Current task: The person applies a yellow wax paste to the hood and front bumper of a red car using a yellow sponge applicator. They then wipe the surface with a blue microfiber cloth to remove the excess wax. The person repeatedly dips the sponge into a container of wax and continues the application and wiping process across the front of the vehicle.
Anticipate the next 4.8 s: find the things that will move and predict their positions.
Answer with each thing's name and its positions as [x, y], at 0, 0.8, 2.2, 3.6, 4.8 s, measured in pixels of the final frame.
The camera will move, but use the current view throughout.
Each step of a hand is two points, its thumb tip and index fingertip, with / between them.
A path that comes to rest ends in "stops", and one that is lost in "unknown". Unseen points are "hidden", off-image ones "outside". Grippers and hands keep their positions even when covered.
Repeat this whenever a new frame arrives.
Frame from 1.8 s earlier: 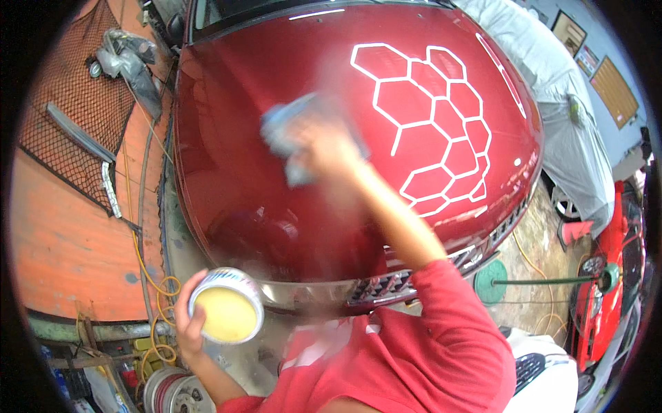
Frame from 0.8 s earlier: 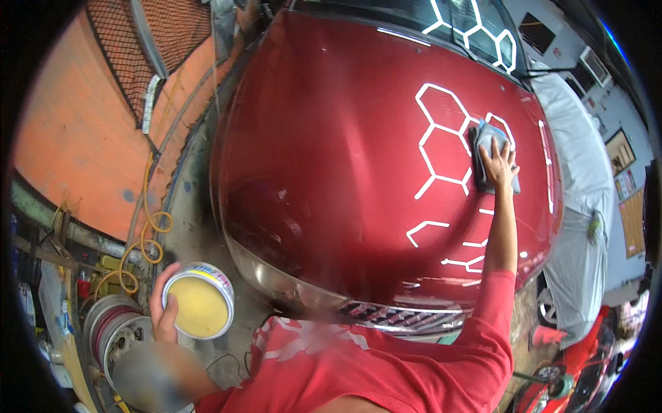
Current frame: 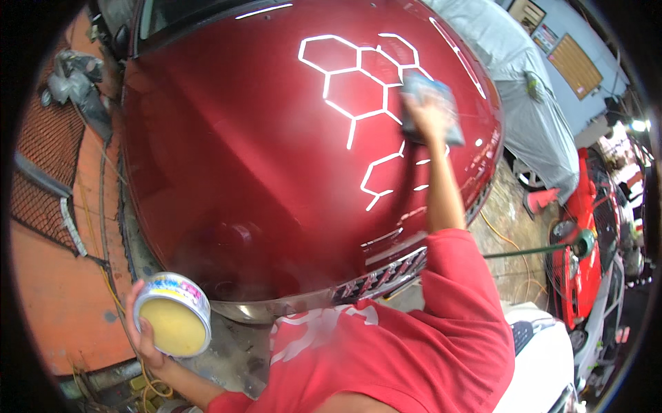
round wax tin: [173, 316] [150, 261] [233, 140] [142, 280] [143, 327]
blue and gray microfiber cloth: [430, 107] [218, 38] [369, 14] [394, 35] [200, 83]
yellow sponge applicator: [172, 326] [150, 270] [231, 147] [142, 284] [143, 339]
left hand: [141, 317]/[139, 278] [123, 271]/[113, 258] [217, 119]/[195, 117] [125, 283]/[119, 274] [120, 342]/[119, 329]
right hand: [394, 107]/[413, 92] [195, 62]/[211, 41] [357, 8]/[372, 7] [376, 35]/[374, 27] [194, 99]/[196, 79]

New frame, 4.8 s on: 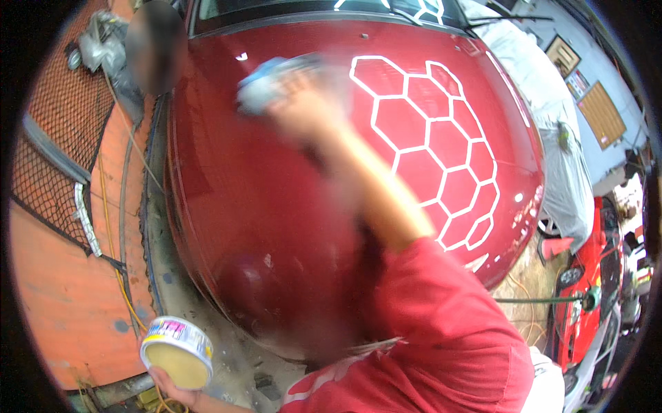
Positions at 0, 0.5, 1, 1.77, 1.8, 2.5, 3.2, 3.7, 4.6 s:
round wax tin: [177, 353] [285, 407] [437, 398] [420, 389] [416, 390] [320, 374] [351, 368] [165, 315] [155, 292]
blue and gray microfiber cloth: [284, 88] [495, 152] [425, 258] [425, 258] [425, 258] [499, 265] [275, 198] [393, 111] [358, 234]
yellow sponge applicator: [176, 366] outside [437, 403] [419, 392] [416, 393] [314, 383] [347, 378] [162, 321] [154, 296]
left hand: [149, 370]/[145, 350] outside/[240, 388] [433, 407]/[423, 377] [414, 393]/[406, 368] [411, 393]/[403, 368] [295, 375]/[304, 332] [334, 370]/[349, 329] [147, 307]/[165, 288] [145, 279]/[159, 261]
right hand: [280, 107]/[283, 82] [477, 153]/[483, 138] [493, 209]/[500, 188] [458, 285]/[473, 262] [457, 281]/[473, 256] [494, 270]/[506, 264] [254, 230]/[242, 196] [363, 115]/[371, 90] [333, 234]/[360, 205]

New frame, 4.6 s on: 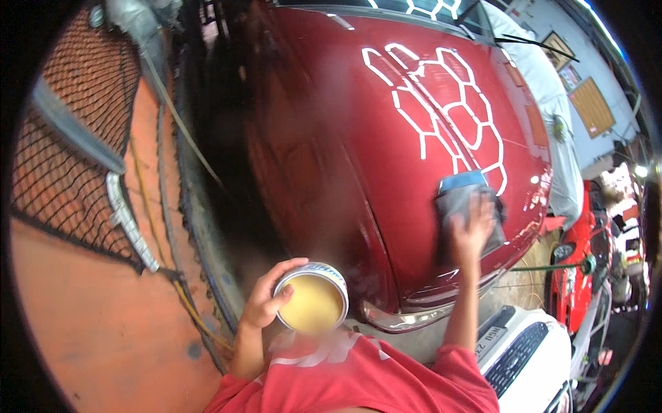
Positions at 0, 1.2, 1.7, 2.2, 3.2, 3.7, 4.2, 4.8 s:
round wax tin: [311, 299] [298, 252] [322, 316] [306, 192] [211, 148] [230, 163] [249, 213] [215, 237]
blue and gray microfiber cloth: [469, 215] [474, 265] [372, 282] [314, 128] [233, 131] [249, 144] [267, 190] [208, 211]
yellow sponge applicator: [310, 305] [293, 255] [308, 319] [304, 206] [426, 112] [379, 62] [456, 278] [300, 18]
left hand: [297, 287]/[304, 262] [277, 244]/[292, 216] [317, 294]/[339, 275] [292, 181]/[297, 153] [179, 126]/[200, 130] [200, 135]/[220, 138] [219, 185]/[239, 183] [187, 229]/[189, 221]
right hand: [452, 216]/[474, 193] [474, 266]/[486, 261] [389, 304]/[391, 286] [307, 241]/[322, 196] [419, 120]/[430, 109] [370, 74]/[375, 70] [455, 283]/[464, 273] [293, 20]/[302, 21]

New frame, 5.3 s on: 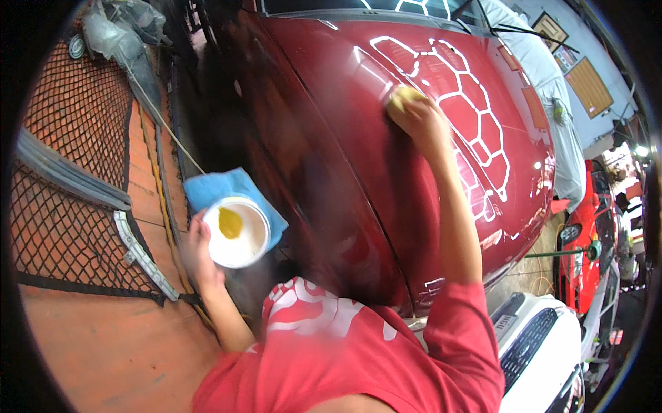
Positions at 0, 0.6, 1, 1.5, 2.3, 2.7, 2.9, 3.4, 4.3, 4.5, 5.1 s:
round wax tin: [234, 231] [196, 163] [192, 156] [202, 128] [213, 95] [181, 127] [193, 128] [208, 121] [191, 124] [202, 117] [219, 98]
blue and gray microfiber cloth: [234, 201] [191, 135] [192, 134] [213, 107] [254, 78] [208, 110] [214, 111] [221, 94] [207, 104] [216, 101] [278, 76]
yellow sponge applicator: [404, 101] [416, 100] [297, 24] [325, 31] [401, 104] [490, 271] [448, 293] [449, 274] [429, 114] [488, 253] [487, 195]
left hand: [200, 222]/[210, 210] [169, 155]/[176, 149] [167, 147]/[177, 144] [175, 112]/[192, 111] [173, 68]/[198, 71] [150, 105]/[163, 96] [169, 106]/[174, 101] [177, 99]/[190, 94] [168, 108]/[181, 107] [179, 98]/[192, 98] [182, 54]/[207, 56]
right hand: [396, 109]/[402, 103] [410, 108]/[416, 101] [294, 28]/[302, 29] [325, 41]/[328, 40] [393, 112]/[398, 110] [489, 268]/[494, 270] [447, 294]/[457, 291] [442, 274]/[454, 264] [419, 117]/[427, 109] [485, 254]/[493, 253] [478, 199]/[481, 191]

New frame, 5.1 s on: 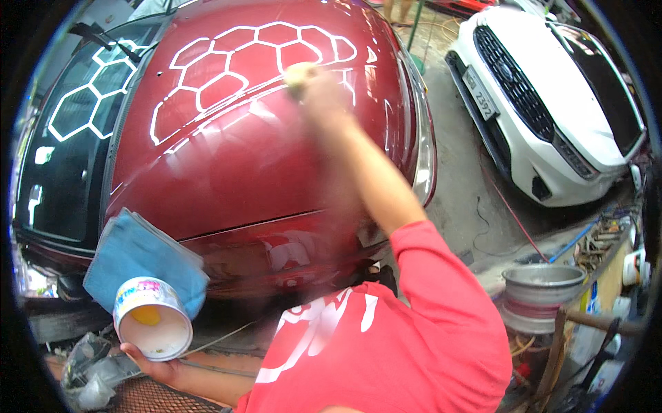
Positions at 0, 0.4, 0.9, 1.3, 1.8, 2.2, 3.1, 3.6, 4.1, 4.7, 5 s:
round wax tin: [152, 319] [165, 339] [169, 318] [167, 326] [167, 330] [227, 274] [306, 331] [253, 300] [227, 312] [236, 322] [296, 297]
blue and gray microfiber cloth: [143, 264] [154, 302] [149, 278] [156, 293] [155, 284] [218, 237] [356, 179] [440, 164] [394, 78] [356, 86] [237, 157]
yellow sponge applicator: [301, 78] [416, 110] [206, 205] [184, 191] [404, 79] [369, 184] [304, 337] [243, 309] [225, 324] [231, 339] [291, 318]
left hand: [115, 343]/[120, 319] [134, 355]/[136, 336] [140, 340]/[139, 309] [142, 341]/[142, 321] [139, 349]/[134, 323] [179, 286]/[187, 251] [223, 315]/[275, 251] [185, 287]/[234, 238] [176, 316]/[208, 280] [173, 329]/[219, 281] [239, 310]/[278, 250]
right hand: [302, 90]/[295, 85] [419, 112]/[417, 106] [217, 219]/[207, 210] [192, 201]/[186, 197] [402, 82]/[406, 69] [384, 187]/[381, 176] [455, 190]/[449, 177] [423, 155]/[426, 134] [373, 78]/[383, 64] [327, 90]/[345, 81] [237, 171]/[229, 146]

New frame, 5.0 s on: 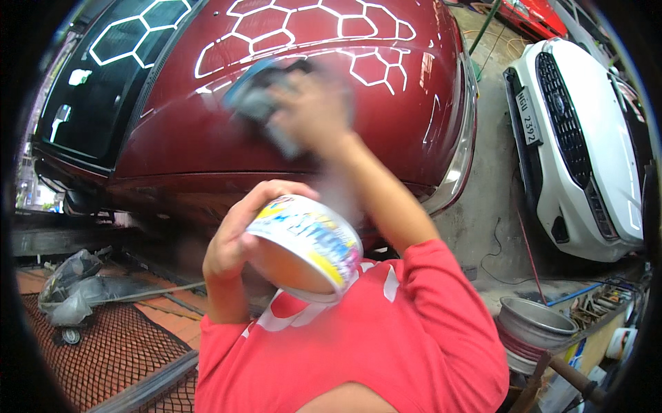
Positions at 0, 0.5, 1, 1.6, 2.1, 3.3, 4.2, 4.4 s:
round wax tin: [303, 249] [273, 252] [193, 243] [222, 250] [276, 243] [362, 238] [353, 257] [348, 266]
blue and gray microfiber cloth: [281, 103] [248, 101] [239, 91] [226, 112] [298, 98] [414, 50] [428, 99] [364, 155]
yellow sponge applicator: [291, 269] [265, 271] [189, 258] [216, 262] [264, 257] [358, 256] [347, 269] [339, 283]
left hand: [242, 244]/[298, 199] [226, 251]/[283, 200] [157, 243]/[205, 207] [196, 245]/[250, 214] [232, 233]/[283, 209] [360, 231]/[354, 202] [343, 246]/[357, 220] [335, 274]/[358, 231]
right hand: [278, 117]/[277, 90] [222, 134]/[235, 82] [227, 107]/[232, 83] [215, 129]/[215, 107] [309, 95]/[318, 77] [400, 47]/[404, 46] [414, 104]/[422, 92] [362, 188]/[363, 162]

